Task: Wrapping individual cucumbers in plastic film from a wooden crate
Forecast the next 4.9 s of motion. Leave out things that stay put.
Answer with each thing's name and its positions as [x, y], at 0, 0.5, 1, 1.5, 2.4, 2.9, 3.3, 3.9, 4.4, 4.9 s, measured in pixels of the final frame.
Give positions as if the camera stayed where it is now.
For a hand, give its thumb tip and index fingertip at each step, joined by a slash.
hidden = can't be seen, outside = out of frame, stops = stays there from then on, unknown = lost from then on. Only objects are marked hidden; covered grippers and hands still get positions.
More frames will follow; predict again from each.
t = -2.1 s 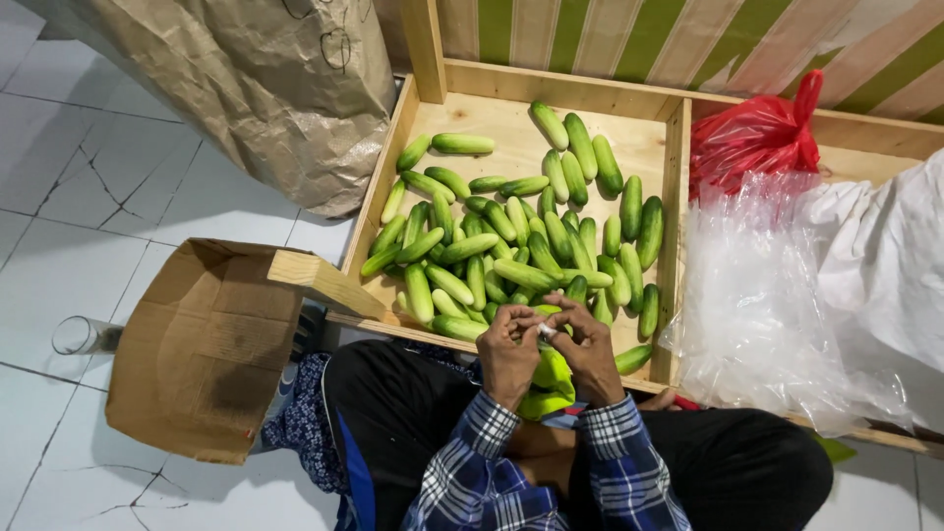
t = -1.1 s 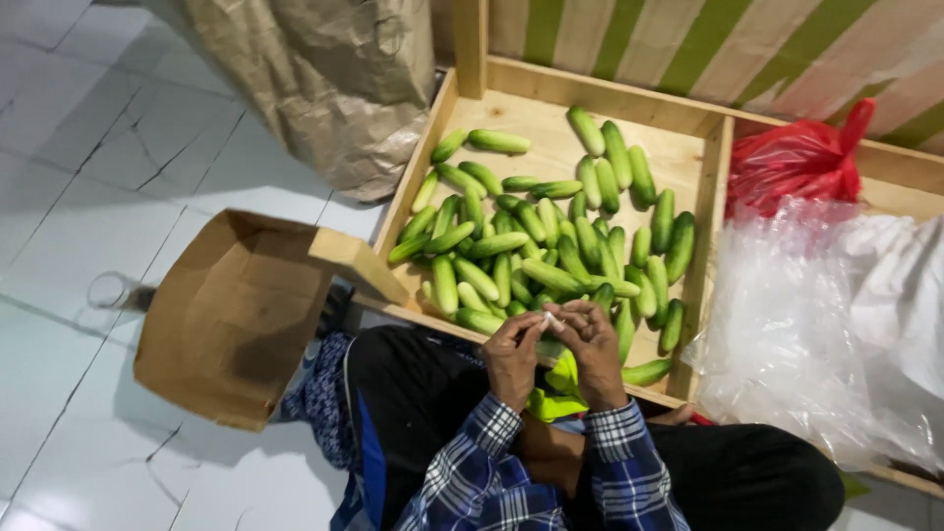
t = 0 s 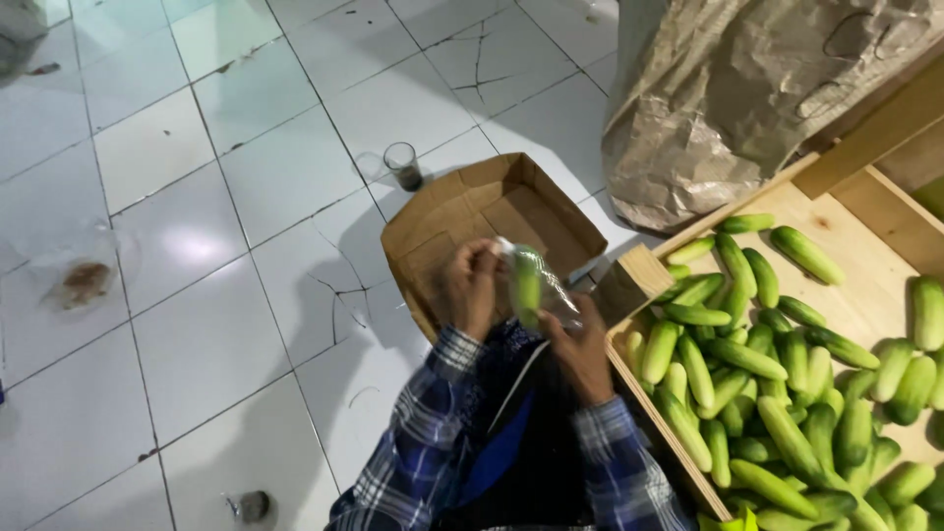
cucumber in knotted plastic wrap: [527, 288] [468, 286] [451, 260] [429, 244] [435, 260] stops
neon yellow cloth: [726, 524] [726, 524] [726, 524] [726, 524] [726, 524] [726, 524] [707, 530] [705, 527] stops
green cucumber: hidden hidden hidden hidden [776, 480] [776, 480] [776, 480] [776, 480] [776, 480] [807, 499]
left hand: [494, 247]/[494, 248] [435, 262]/[436, 261] [465, 267]/[450, 254] [452, 260]/[442, 242] [490, 274]/[489, 266] [622, 366]/[624, 363] [737, 489]/[741, 488] [789, 466]/[855, 455] [775, 457]/[823, 458] [801, 492]/[824, 463]
right hand: [533, 313]/[552, 299] [482, 283]/[489, 287] [477, 314]/[483, 316] [464, 308]/[471, 301] [508, 321]/[513, 309] [639, 396]/[638, 378] [800, 530]/[802, 510] [791, 523]/[817, 500] [782, 512]/[814, 493] [774, 521]/[819, 510]

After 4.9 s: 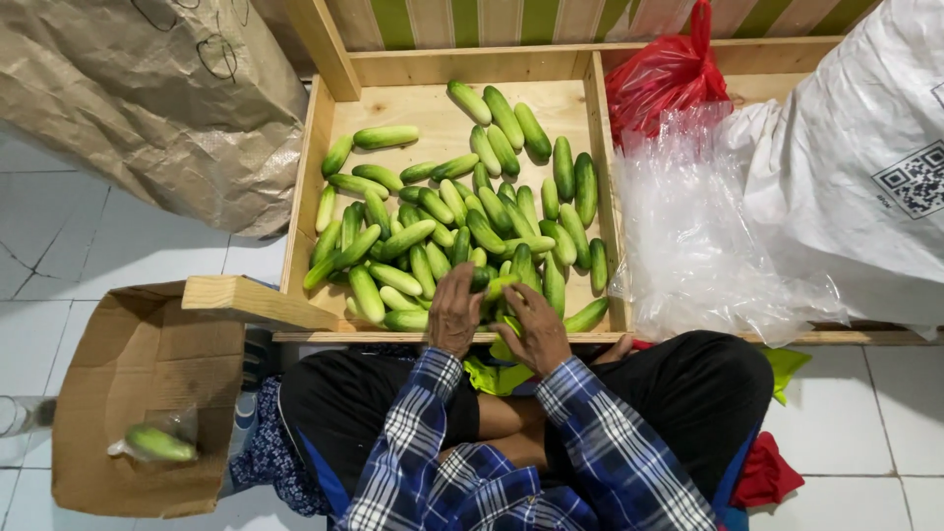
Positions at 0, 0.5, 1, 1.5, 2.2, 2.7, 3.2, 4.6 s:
neon yellow cloth: [499, 366] [496, 362] [506, 340] [484, 316] [469, 374] [474, 365] [487, 354] [477, 369]
green cucumber: [496, 289] [459, 297] [462, 325] [483, 341] [470, 325] [480, 320] [481, 340] [490, 331]
left hand: [486, 291]/[474, 263] [441, 275]/[440, 262] [444, 298]/[454, 283] [462, 308]/[477, 284] [451, 304]/[468, 289] [453, 306]/[474, 287] [455, 307]/[481, 296] [478, 310]/[485, 305]
right hand: [495, 323]/[501, 289] [526, 347]/[517, 335] [529, 356]/[527, 338] [508, 334]/[494, 312] [479, 409]/[460, 397] [501, 370]/[492, 365] [507, 348]/[493, 321] [522, 376]/[504, 356]

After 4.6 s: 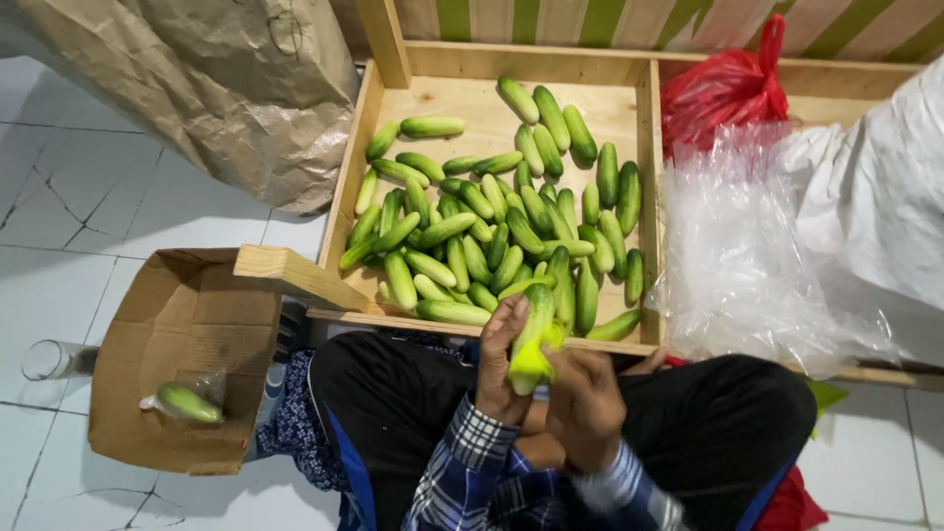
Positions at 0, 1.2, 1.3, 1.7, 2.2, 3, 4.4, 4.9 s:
neon yellow cloth: [537, 361] [556, 335] [552, 354] [550, 356] [543, 374] stops
green cucumber: [533, 327] [528, 328] [524, 328] [514, 315] [581, 289] [718, 257] [654, 245] [666, 298]
small clear plastic bag: hidden hidden hidden hidden hidden hidden [653, 199] [590, 229]
left hand: [525, 305]/[531, 301] [509, 296]/[526, 288] [506, 296]/[523, 289] [495, 285]/[515, 281] [570, 255]/[585, 254] [732, 230]/[721, 235] [679, 257]/[649, 209] [576, 277]/[598, 245]
right hand: [566, 374]/[550, 353] [563, 347]/[560, 327] [562, 365]/[558, 346] [548, 371]/[539, 341] [672, 284]/[673, 269] [770, 259]/[773, 255] [662, 259]/[686, 224] [706, 265]/[690, 241]

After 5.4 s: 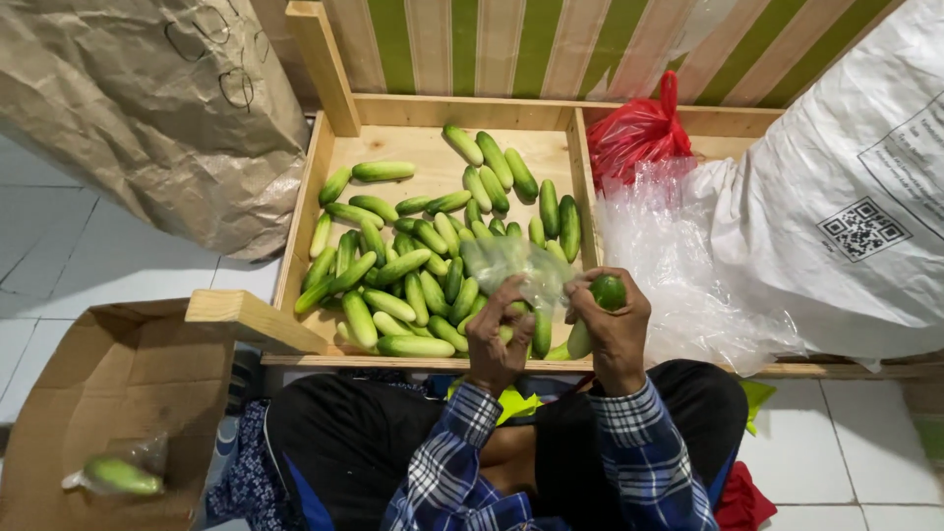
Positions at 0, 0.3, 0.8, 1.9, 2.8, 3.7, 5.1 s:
green cucumber: [599, 302] [584, 303] [576, 314] [562, 325] [558, 308] [515, 329] [517, 348]
small clear plastic bag: [518, 270] [546, 292] [514, 292] [509, 297] [537, 306] [511, 322] [524, 338]
left hand: [538, 315]/[528, 285] [545, 309]/[543, 303] [512, 306]/[505, 327] [481, 303]/[486, 296] [532, 293]/[530, 289] [493, 290]/[490, 282] [525, 310]/[532, 305]
right hand: [565, 286]/[582, 274] [545, 289]/[563, 282] [551, 310]/[560, 298] [547, 314]/[550, 307] [552, 321]/[558, 283] [538, 328]/[548, 328] [559, 328]/[567, 326]

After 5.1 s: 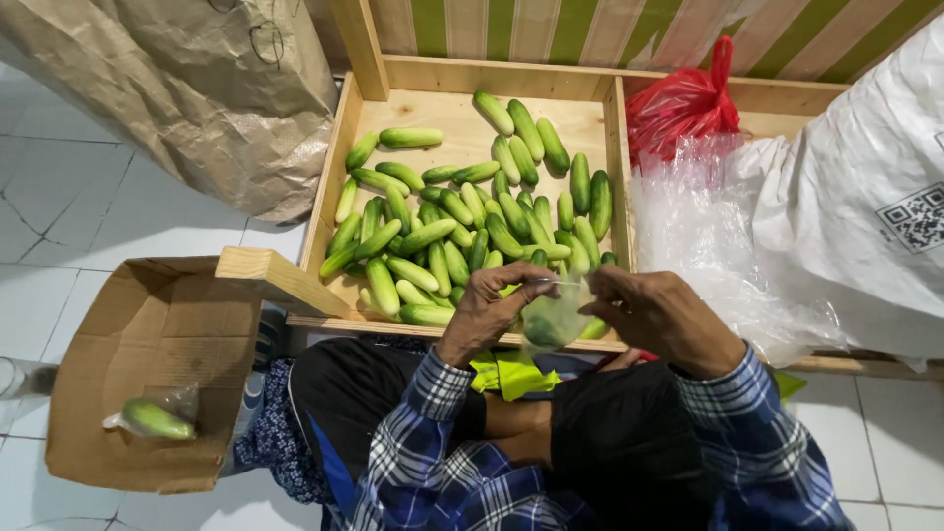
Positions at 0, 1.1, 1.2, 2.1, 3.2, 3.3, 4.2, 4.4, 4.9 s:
green cucumber: [544, 323] [530, 308] [532, 306] [535, 309] [536, 314] [535, 316] [531, 313] [524, 317] [520, 334]
small clear plastic bag: [553, 313] [534, 302] [536, 302] [535, 303] [537, 307] [537, 307] [536, 297] [528, 305] [525, 320]
left hand: [556, 284]/[564, 280] [525, 278]/[528, 275] [528, 283]/[529, 276] [538, 276]/[539, 275] [548, 288]/[544, 278] [542, 287]/[543, 280] [544, 273]/[544, 281] [534, 266]/[541, 289] [539, 269]/[539, 293]
right hand: [590, 305]/[598, 303] [566, 283]/[567, 273] [563, 281]/[565, 270] [542, 295]/[543, 285] [546, 291]/[548, 285] [543, 296]/[548, 282] [538, 279]/[542, 239] [543, 264]/[539, 249] [544, 277]/[537, 255]

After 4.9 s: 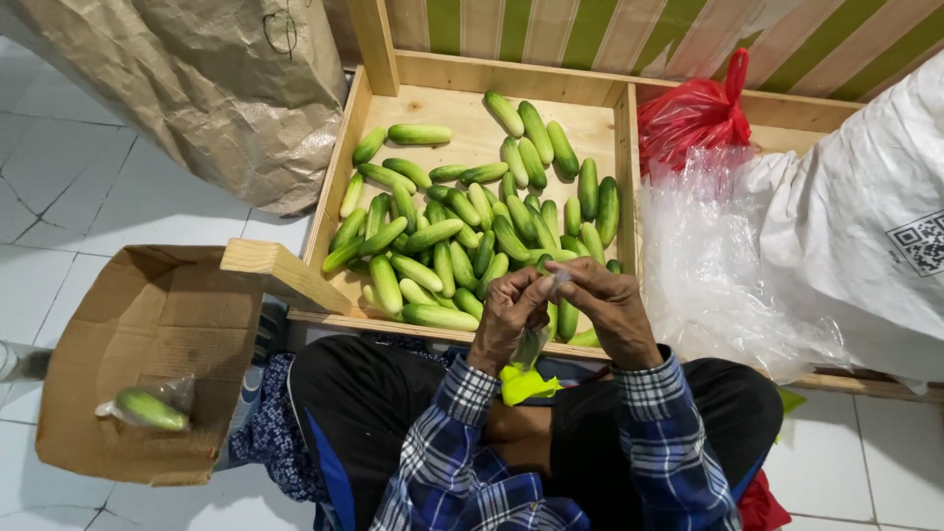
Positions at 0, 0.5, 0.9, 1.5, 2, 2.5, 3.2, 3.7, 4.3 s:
green cucumber: [528, 342] [526, 337] [522, 290] [526, 320] [535, 327] [538, 330] [532, 329] [500, 290] [465, 286]
small clear plastic bag: [534, 327] [530, 327] [527, 285] [528, 330] [531, 337] [537, 339] [530, 339] [502, 296] [467, 295]
left hand: [550, 276]/[549, 300] [556, 281]/[559, 301] [481, 271]/[498, 278] [519, 312]/[546, 306] [507, 346]/[548, 345] [522, 358]/[554, 344] [518, 344]/[536, 335] [531, 323]/[533, 326] [479, 325]/[478, 323]
right hand: [555, 285]/[549, 263] [557, 287]/[555, 275] [550, 269]/[550, 254] [539, 362]/[539, 352] [548, 381]/[544, 377] [561, 392]/[557, 384] [544, 387]/[540, 383] [522, 364]/[523, 360] [498, 364]/[497, 360]

